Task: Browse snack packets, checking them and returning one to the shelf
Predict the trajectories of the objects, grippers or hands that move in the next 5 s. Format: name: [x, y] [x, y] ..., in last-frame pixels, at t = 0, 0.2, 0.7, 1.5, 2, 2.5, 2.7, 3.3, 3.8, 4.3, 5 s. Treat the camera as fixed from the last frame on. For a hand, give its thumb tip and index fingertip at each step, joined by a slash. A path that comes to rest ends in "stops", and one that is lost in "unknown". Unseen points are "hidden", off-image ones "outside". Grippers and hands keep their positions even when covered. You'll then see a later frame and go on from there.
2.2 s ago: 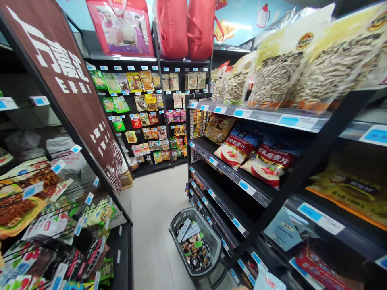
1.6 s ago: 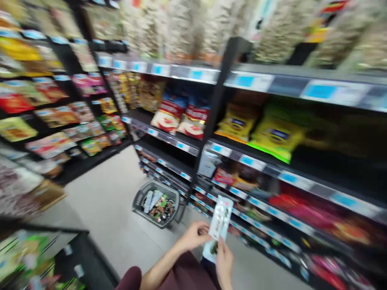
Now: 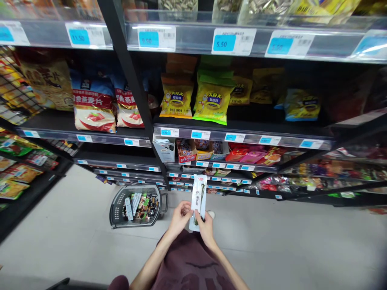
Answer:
long light-blue snack packet: [198, 202] [196, 203] [196, 203] [187, 203] [187, 207] [188, 209] stops
left hand: [193, 210]/[192, 206] [190, 210]/[189, 206] [191, 212]/[192, 207] [184, 216]/[185, 207] [181, 217]/[182, 214] [181, 219]/[181, 217] [181, 220]/[182, 219] [181, 222]/[180, 218] [181, 222]/[180, 216] [179, 219]/[178, 212] [180, 219]/[178, 213]
right hand: [196, 212]/[195, 213] [194, 213]/[194, 217] [192, 215]/[192, 213] [187, 220]/[186, 209] [187, 221]/[190, 213] [185, 223]/[184, 215] stops

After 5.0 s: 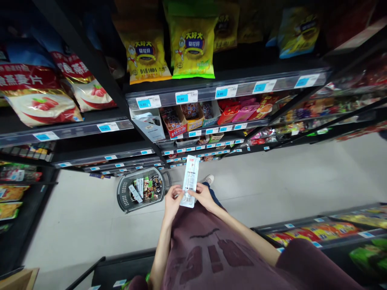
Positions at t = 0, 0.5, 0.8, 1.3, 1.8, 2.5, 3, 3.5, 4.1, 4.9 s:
long light-blue snack packet: [190, 182] [197, 176] [209, 172] [210, 169] [198, 175] [199, 176] [209, 182] [216, 181] [218, 182] [213, 180]
left hand: [184, 192]/[181, 187] [189, 198]/[185, 189] [194, 210]/[189, 199] [194, 206]/[190, 196] [198, 200]/[195, 192] [198, 200]/[194, 194] [201, 206]/[199, 200] [203, 206]/[203, 201] [204, 207]/[203, 201] [199, 204]/[198, 197]
right hand: [190, 192]/[189, 185] [196, 186]/[196, 179] [205, 189]/[206, 175] [205, 188]/[205, 175] [197, 191]/[199, 181] [197, 189]/[197, 178] [208, 171]/[206, 169] [224, 151]/[219, 153] [231, 150]/[223, 154] [227, 150]/[219, 154]

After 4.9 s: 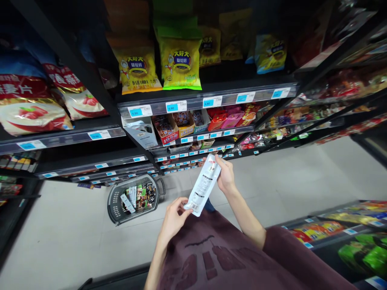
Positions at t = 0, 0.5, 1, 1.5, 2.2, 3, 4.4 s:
long light-blue snack packet: [204, 184] [199, 182] [197, 185] [189, 191] [192, 197] [189, 189] [176, 185]
left hand: [191, 210]/[190, 202] [190, 203]/[188, 191] [191, 205]/[189, 190] [185, 204]/[185, 194] [190, 210]/[195, 206] [190, 204]/[193, 201] [179, 200]/[178, 197]
right hand: [215, 156]/[209, 159] [217, 157]/[204, 160] [215, 157]/[200, 161] [197, 164]/[192, 163] [194, 169]/[195, 170] [192, 175]/[193, 175] [183, 198]/[182, 193]

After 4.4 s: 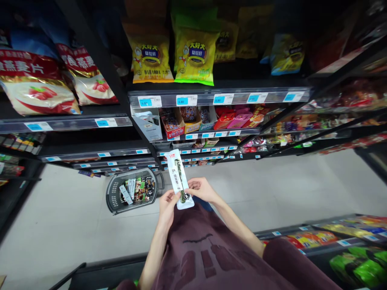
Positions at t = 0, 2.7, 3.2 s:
long light-blue snack packet: [179, 179] [161, 112] [134, 123]
left hand: [181, 194]/[179, 191] [171, 197]/[174, 195] [173, 199]/[175, 196]
right hand: [185, 192]/[184, 188] [166, 116]/[166, 114] [146, 115]/[147, 115]

